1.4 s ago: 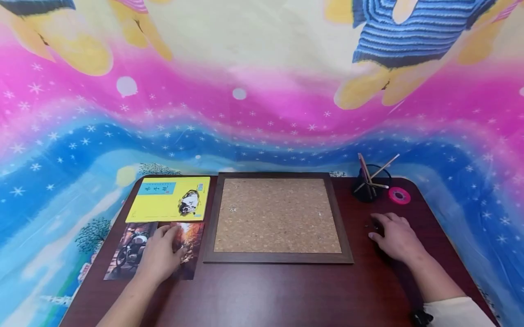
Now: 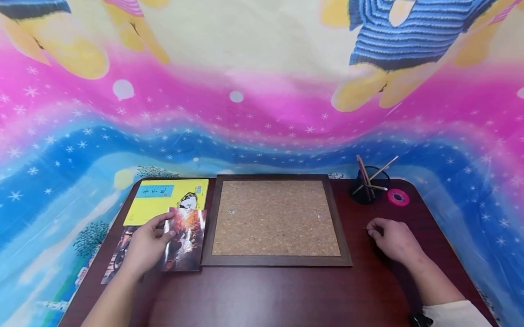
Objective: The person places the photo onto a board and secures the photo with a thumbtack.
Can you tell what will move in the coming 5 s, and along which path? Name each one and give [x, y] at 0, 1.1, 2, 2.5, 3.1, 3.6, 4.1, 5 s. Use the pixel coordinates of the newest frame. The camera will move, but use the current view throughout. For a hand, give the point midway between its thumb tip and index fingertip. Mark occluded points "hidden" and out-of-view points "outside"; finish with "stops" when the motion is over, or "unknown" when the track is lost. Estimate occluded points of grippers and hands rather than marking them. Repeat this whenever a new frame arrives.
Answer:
autumn forest photo: [183, 239] [214, 219] [229, 213] [235, 212] [237, 211] [238, 208] stops
left hand: [175, 224] [208, 205] [221, 202] [227, 200] [230, 198] stops
right hand: [372, 232] [344, 216] [322, 211] [312, 207] [299, 203] [287, 201] [276, 199] [262, 197]

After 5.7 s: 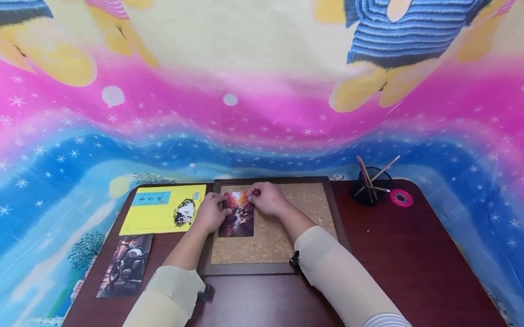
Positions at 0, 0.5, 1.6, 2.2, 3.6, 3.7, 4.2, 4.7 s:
right hand: [250, 198] [247, 197] [241, 194] [240, 194] [240, 191] [240, 192] stops

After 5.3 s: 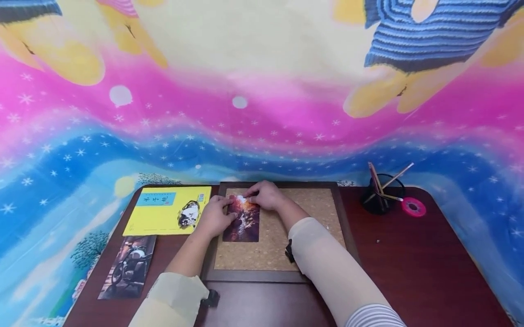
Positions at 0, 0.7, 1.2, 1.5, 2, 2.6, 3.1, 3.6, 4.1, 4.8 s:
left hand: [236, 207] [232, 207] [228, 211] [225, 216] [215, 222] [202, 231] [182, 241] [160, 248] [142, 252] [134, 261]
right hand: [248, 198] [256, 198] [268, 203] [277, 206] [297, 213] [323, 225] [350, 234] [371, 239] [383, 243] [384, 241]

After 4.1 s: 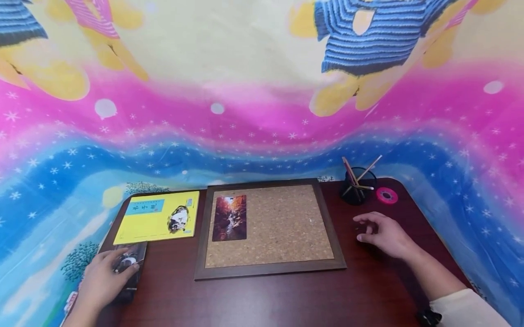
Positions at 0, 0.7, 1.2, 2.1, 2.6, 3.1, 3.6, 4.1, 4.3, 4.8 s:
motorcycle photo: [125, 271] [122, 271] [121, 272] [121, 272] [126, 265] [136, 257] [149, 251] [163, 246] [168, 244] [181, 237]
left hand: [133, 258] [126, 268] [118, 272] [110, 266] [117, 258] [127, 250] [138, 244] [155, 240] [161, 237] [174, 231]
right hand: [360, 229] [361, 228] [358, 229] [360, 231] [360, 229] [358, 226] [358, 225] [351, 224] [348, 224] [341, 222]

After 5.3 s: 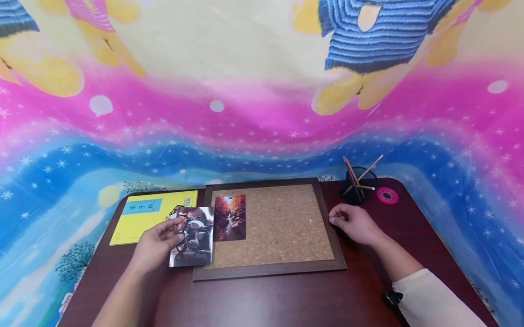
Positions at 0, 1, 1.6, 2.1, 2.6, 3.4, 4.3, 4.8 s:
motorcycle photo: [192, 236] [219, 229] [233, 223] [243, 223] [254, 221] [272, 217] [280, 216] [280, 217]
left hand: [185, 228] [212, 222] [227, 216] [237, 216] [248, 214] [266, 209] [273, 211] [273, 213]
right hand: [334, 219] [319, 214] [314, 212] [305, 210] [296, 207] [287, 201] [283, 198] [282, 197]

